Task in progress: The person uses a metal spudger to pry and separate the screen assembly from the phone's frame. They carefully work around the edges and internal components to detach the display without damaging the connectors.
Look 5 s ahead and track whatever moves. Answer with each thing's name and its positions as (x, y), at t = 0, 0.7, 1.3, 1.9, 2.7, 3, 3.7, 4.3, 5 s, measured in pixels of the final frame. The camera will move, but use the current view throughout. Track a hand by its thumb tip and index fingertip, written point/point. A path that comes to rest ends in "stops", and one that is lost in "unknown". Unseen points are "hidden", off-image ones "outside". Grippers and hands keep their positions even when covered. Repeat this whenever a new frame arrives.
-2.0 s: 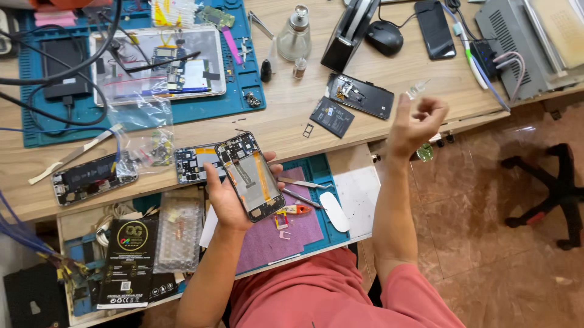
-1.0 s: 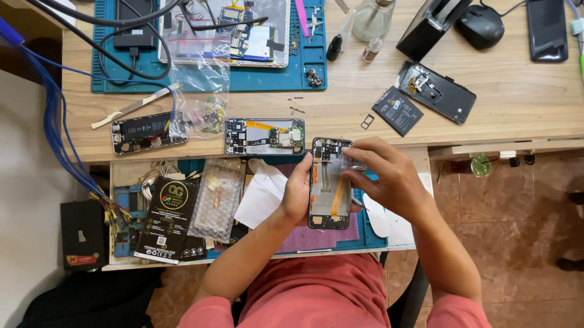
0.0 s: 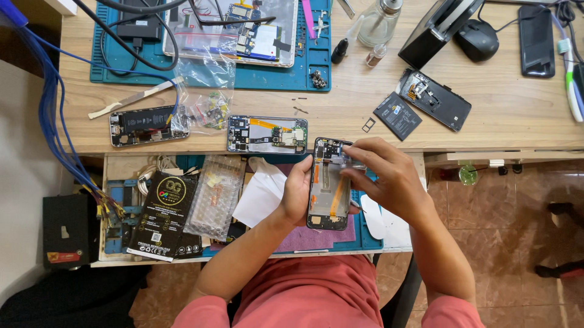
opened phone frame with orange flex cable: (329, 184) (328, 184) (328, 185) (328, 185) (328, 187) (330, 189) (326, 187) (293, 162) (286, 158)
small clear needle-tip bottle: (357, 162) (357, 163) (356, 164) (356, 165) (361, 165) (357, 167) (470, 110) (482, 100) (482, 100)
metal spudger: (354, 202) (354, 202) (354, 202) (354, 202) (354, 202) (354, 202) (354, 202) (354, 202) (329, 189)
left hand: (312, 151)/(353, 160) (314, 155)/(351, 160) (316, 155)/(350, 160) (317, 156)/(350, 161) (321, 158)/(354, 164) (321, 158)/(355, 165) (314, 160)/(358, 174) (270, 140)/(322, 142) (262, 137)/(302, 130)
right hand: (344, 168)/(342, 148) (347, 167)/(346, 149) (344, 169)/(342, 150) (344, 170)/(343, 151) (348, 169)/(347, 151) (349, 170)/(345, 153) (461, 114)/(481, 97) (497, 101)/(537, 91) (340, 195)/(340, 191)

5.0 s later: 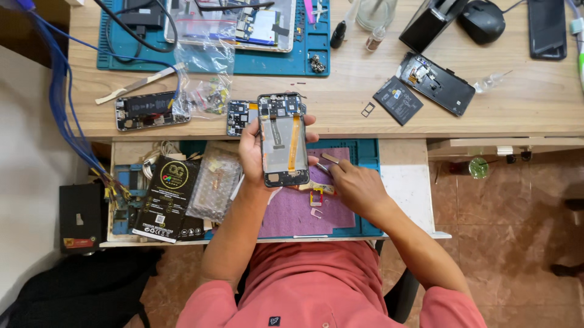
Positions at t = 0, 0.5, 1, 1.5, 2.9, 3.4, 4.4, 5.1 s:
opened phone frame with orange flex cable: (283, 139) (300, 149) (319, 155) (314, 153) (314, 151) (315, 153) (318, 156) (318, 157)
metal spudger: (326, 171) (405, 160) (347, 118) (333, 131) (302, 167) (315, 150) (334, 137) (332, 140)
left hand: (259, 118)/(299, 112) (277, 123)/(324, 126) (279, 129)/(309, 109) (275, 135)/(303, 110) stops
right hand: (339, 181)/(340, 177) (402, 174)/(414, 171) (338, 155)/(334, 135) (321, 157)/(316, 148) (308, 168)/(306, 167) (315, 161)/(310, 159) (326, 154)/(321, 152) (325, 154)/(321, 152)

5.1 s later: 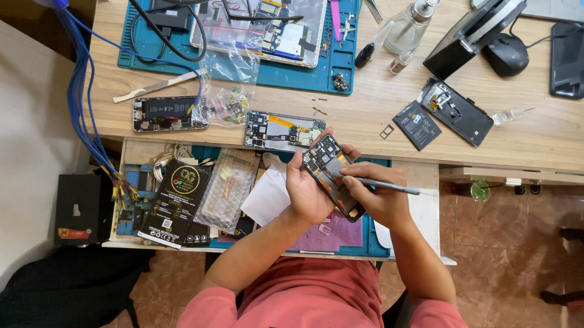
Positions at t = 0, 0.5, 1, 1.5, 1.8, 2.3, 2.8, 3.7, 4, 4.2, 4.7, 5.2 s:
metal spudger: (380, 184) (382, 183) (384, 203) (377, 193) (378, 182) (378, 176) (376, 177) (369, 221) (368, 224) (368, 226) (371, 198) (377, 183)
right hand: (346, 178)/(343, 175) (346, 178)/(342, 174) (340, 185)/(345, 185) (342, 181)/(347, 182) (346, 177)/(351, 174) (349, 174)/(354, 167) (349, 176)/(353, 167) (334, 197)/(338, 196) (334, 199)/(336, 194) (333, 199)/(335, 195) (341, 187)/(346, 182) (348, 179)/(352, 171)

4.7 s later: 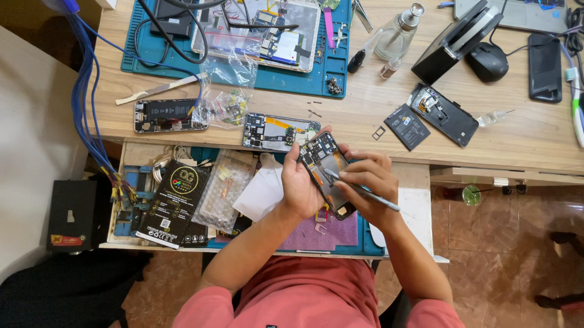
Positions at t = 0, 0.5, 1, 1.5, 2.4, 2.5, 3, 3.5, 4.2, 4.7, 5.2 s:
opened phone frame with orange flex cable: (331, 176) (334, 178) (336, 179) (330, 172) (330, 169) (330, 169) (329, 169) (349, 151) (350, 160) stops
metal spudger: (365, 192) (370, 179) (369, 178) (360, 201) (358, 216) (358, 215) (360, 215) (393, 166) (389, 160) (386, 157) (385, 155)
left hand: (295, 144)/(328, 128) (297, 144)/(332, 129) (299, 146)/(332, 130) (292, 147)/(321, 126) (293, 149)/(318, 126) (293, 150)/(318, 126) (292, 150)/(316, 126) (311, 128)/(337, 104) (311, 135)/(339, 111) stops
right hand: (336, 182)/(341, 177) (343, 176)/(346, 168) (342, 177)/(346, 168) (333, 193)/(339, 184) (328, 194)/(333, 189) (328, 194)/(333, 189) (329, 193)/(332, 190) (359, 159)/(364, 156) stops

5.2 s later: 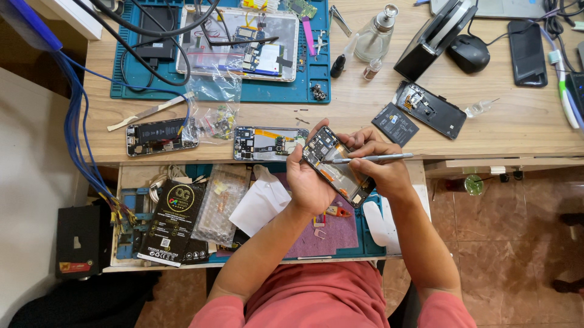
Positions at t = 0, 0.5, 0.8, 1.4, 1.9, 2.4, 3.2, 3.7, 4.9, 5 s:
opened phone frame with orange flex cable: (339, 167) (339, 167) (339, 167) (340, 168) (341, 168) (340, 169) (338, 170) (331, 198) (338, 184) (338, 179)
metal spudger: (372, 158) (373, 158) (372, 158) (372, 156) (371, 156) (371, 156) (371, 158) (366, 190) (368, 167) (362, 169)
left hand: (298, 146)/(324, 120) (298, 145)/(324, 120) (298, 146)/(326, 120) (300, 145)/(327, 119) (301, 144)/(329, 121) (300, 143)/(328, 120) (299, 140)/(329, 119) (312, 140)/(361, 154) (344, 193)/(364, 150) (337, 190)/(350, 147)
right hand: (349, 165)/(349, 156) (349, 164)/(347, 156) (348, 163)/(346, 155) (351, 162)/(347, 154) (351, 161)/(347, 154) (352, 161)/(347, 153) (355, 163)/(350, 154) (354, 176)/(348, 169) (353, 165)/(355, 150) (348, 167)/(352, 151)

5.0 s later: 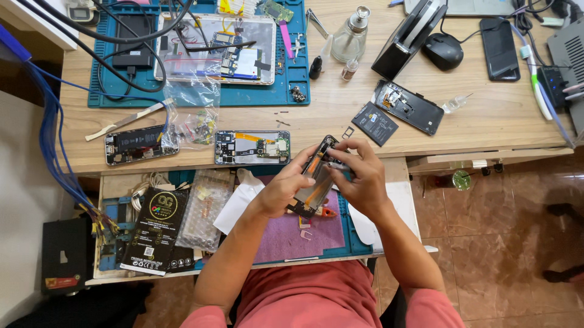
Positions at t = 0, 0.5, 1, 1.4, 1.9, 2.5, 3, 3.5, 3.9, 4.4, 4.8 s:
opened phone frame with orange flex cable: (316, 178) (318, 175) (318, 175) (321, 171) (323, 166) (319, 184) (303, 176) (307, 171) (287, 156) (257, 151) (259, 151)
metal spudger: (339, 167) (334, 174) (351, 160) (350, 156) (352, 153) (400, 153) (399, 133) (362, 147) (352, 132) (334, 115) (327, 101)
left hand: (314, 188)/(327, 145) (313, 187)/(323, 144) (318, 185)/(328, 143) (322, 187)/(328, 141) (321, 190)/(329, 147) (312, 188)/(333, 150) (289, 177)/(312, 154) (228, 152)/(292, 144) (288, 155)/(284, 135) (266, 155)/(253, 129) (269, 157)/(253, 132)
right hand: (327, 165)/(329, 149) (322, 158)/(325, 152) (328, 159)/(329, 156) (327, 159)/(329, 158) (330, 157)/(331, 158) (382, 148)/(362, 157) (380, 141)/(382, 131) (344, 158)/(339, 156) (350, 145)/(344, 133) (333, 128)/(337, 115) (322, 120)/(330, 112)

